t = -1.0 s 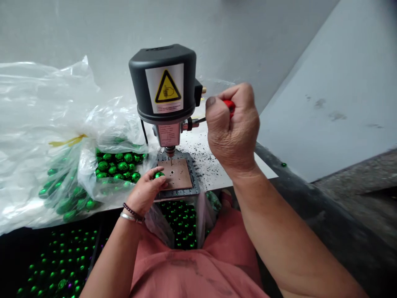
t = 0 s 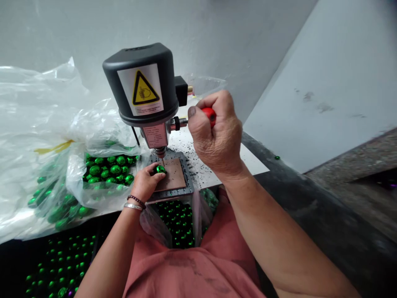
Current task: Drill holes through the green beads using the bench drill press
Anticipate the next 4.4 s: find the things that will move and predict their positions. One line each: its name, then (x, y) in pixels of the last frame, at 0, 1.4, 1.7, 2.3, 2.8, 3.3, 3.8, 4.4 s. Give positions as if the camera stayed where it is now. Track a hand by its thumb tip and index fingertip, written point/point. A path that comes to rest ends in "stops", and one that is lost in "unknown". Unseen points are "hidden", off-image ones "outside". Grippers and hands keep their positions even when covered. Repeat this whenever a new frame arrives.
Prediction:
drill press feed lever with red knob: (208, 115) (207, 141) (206, 147) (208, 137) (208, 97) (208, 104) (208, 109) (208, 113)
shiny green bead: hidden hidden hidden hidden hidden hidden (142, 174) (150, 178)
left hand: (165, 174)/(161, 164) (170, 174)/(167, 165) (170, 174)/(167, 166) (170, 174)/(167, 166) (171, 198)/(168, 183) (128, 164)/(125, 157) (139, 171)/(145, 173) (153, 181)/(150, 172)
right hand: (193, 109)/(196, 114) (193, 136)/(199, 141) (193, 143)/(196, 145) (195, 129)/(196, 134) (192, 87)/(197, 103) (192, 98)/(195, 105) (193, 101)/(197, 110) (192, 106)/(195, 115)

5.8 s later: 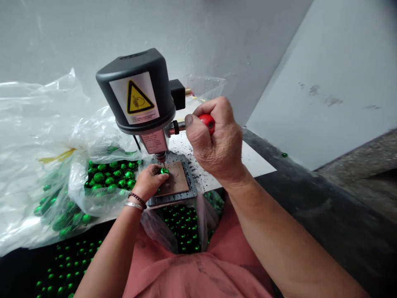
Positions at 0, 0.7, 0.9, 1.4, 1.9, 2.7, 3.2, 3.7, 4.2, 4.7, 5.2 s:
drill press feed lever with red knob: (207, 123) (206, 145) (205, 150) (202, 165) (205, 109) (205, 116) (207, 121) (206, 140) (206, 154) (207, 118) (206, 106)
shiny green bead: (164, 172) (168, 174) (168, 174) (167, 175) (171, 197) hidden hidden hidden hidden hidden hidden
shiny green bead: hidden hidden hidden hidden hidden (156, 176) (166, 173) (167, 173) (168, 173) (168, 174) hidden
left hand: (168, 175)/(164, 170) (172, 178)/(167, 171) (172, 178)/(168, 171) (171, 178)/(169, 173) (175, 201)/(172, 195) (157, 177)/(155, 171) (169, 176)/(167, 168) unknown
right hand: (192, 117)/(193, 121) (192, 140)/(198, 143) (192, 144)/(197, 146) (192, 158)/(194, 156) (186, 100)/(192, 111) (187, 111)/(193, 119) (187, 115)/(194, 121) (190, 135)/(196, 138) (192, 149)/(195, 148) (188, 116)/(193, 123) (187, 98)/(193, 109)

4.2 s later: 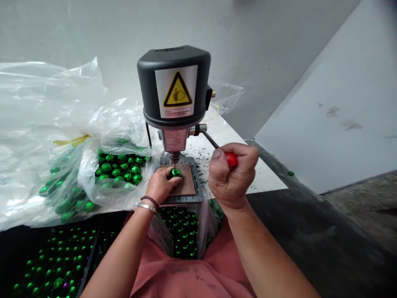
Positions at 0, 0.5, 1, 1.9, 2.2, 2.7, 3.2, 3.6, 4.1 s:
drill press feed lever with red knob: (230, 160) (243, 121) (244, 109) (244, 117) (243, 121) (242, 125) (242, 127) (240, 137) (230, 161)
shiny green bead: hidden hidden hidden (147, 163) (161, 172) (167, 174) (173, 173) stops
shiny green bead: hidden hidden hidden (143, 180) (152, 185) (158, 189) hidden hidden hidden
left hand: (179, 178)/(177, 172) (179, 178)/(174, 170) (155, 178)/(155, 172) (144, 160)/(150, 163) (160, 171)/(160, 170) (172, 173)/(167, 172) (177, 177)/(174, 169) (180, 178)/(175, 170) (179, 179)/(177, 174)
right hand: (215, 152)/(219, 152) (221, 117)/(224, 125) (225, 98)/(226, 110) (223, 109)/(228, 116) (223, 112)/(227, 121) (223, 116)/(226, 123) (223, 118)/(226, 124) (220, 131)/(226, 136) (216, 151)/(219, 152)

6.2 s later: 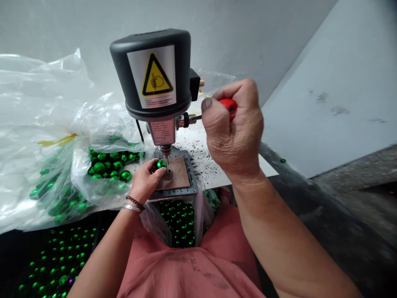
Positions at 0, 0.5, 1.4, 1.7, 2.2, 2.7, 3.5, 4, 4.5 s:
drill press feed lever with red knob: (228, 107) (228, 107) (220, 145) (218, 150) (227, 107) (228, 94) (228, 102) (228, 105) (227, 108)
shiny green bead: (163, 173) (167, 167) (169, 168) (169, 168) (169, 167) (170, 209) hidden hidden hidden
shiny green bead: hidden hidden hidden hidden hidden hidden (134, 157) (159, 170) (163, 169)
shiny green bead: hidden hidden hidden hidden hidden hidden (132, 174) (153, 186) hidden
right hand: (206, 99)/(214, 109) (209, 98)/(214, 109) (205, 137)/(209, 140) (203, 143)/(207, 143) (208, 106)/(211, 114) (208, 83)/(212, 96) (208, 93)/(213, 102) (209, 96)/(215, 107) (208, 97)/(214, 107)

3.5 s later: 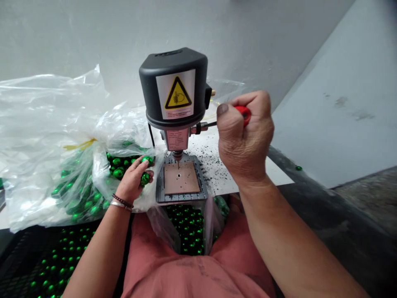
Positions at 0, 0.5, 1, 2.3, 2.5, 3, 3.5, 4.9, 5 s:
drill press feed lever with red knob: (243, 113) (243, 117) (242, 119) (243, 122) (243, 122) (240, 87) (229, 71) (228, 165) (227, 167)
shiny green bead: (146, 161) (170, 175) (174, 173) (177, 170) (177, 170) (174, 171) (179, 171) stops
shiny green bead: (145, 178) (164, 190) hidden hidden hidden hidden hidden hidden hidden
left hand: (149, 162)/(151, 160) (176, 178)/(171, 167) (177, 176)/(177, 170) (180, 173)/(179, 168) (181, 172)/(178, 168) (178, 173)/(176, 167) (182, 175)/(180, 168) (183, 178)/(182, 177) (183, 178)/(182, 177)
right hand: (224, 106)/(228, 114) (225, 109)/(230, 117) (224, 110)/(229, 118) (226, 113)/(229, 121) (224, 114)/(229, 120) (222, 76)/(231, 93) (213, 56)/(226, 77) (216, 159)/(217, 158) (216, 159)/(218, 158)

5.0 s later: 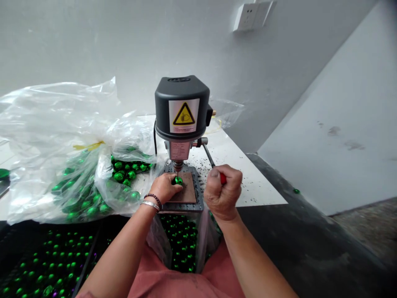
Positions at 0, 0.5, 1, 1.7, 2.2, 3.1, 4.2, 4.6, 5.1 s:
drill press feed lever with red knob: (222, 178) (236, 109) (236, 114) (235, 117) (236, 118) (231, 161) (234, 105) (235, 107) (237, 111)
shiny green bead: (178, 181) (181, 208) hidden hidden hidden hidden hidden hidden hidden
shiny green bead: hidden hidden (159, 203) (161, 187) (173, 179) (178, 180) (174, 185) hidden hidden
left hand: (181, 186)/(180, 185) (184, 214)/(182, 206) (155, 194)/(159, 194) (160, 183)/(161, 179) (176, 182)/(174, 175) (182, 185)/(182, 176) (180, 192)/(179, 188) (151, 181)/(149, 175) (141, 191)/(142, 178)
right hand: (213, 170)/(214, 169) (221, 101)/(225, 114) (219, 103)/(225, 116) (220, 108)/(224, 119) (221, 110)/(224, 119) (218, 151)/(223, 156) (217, 95)/(225, 111) (219, 97)/(226, 111) (223, 100)/(229, 114)

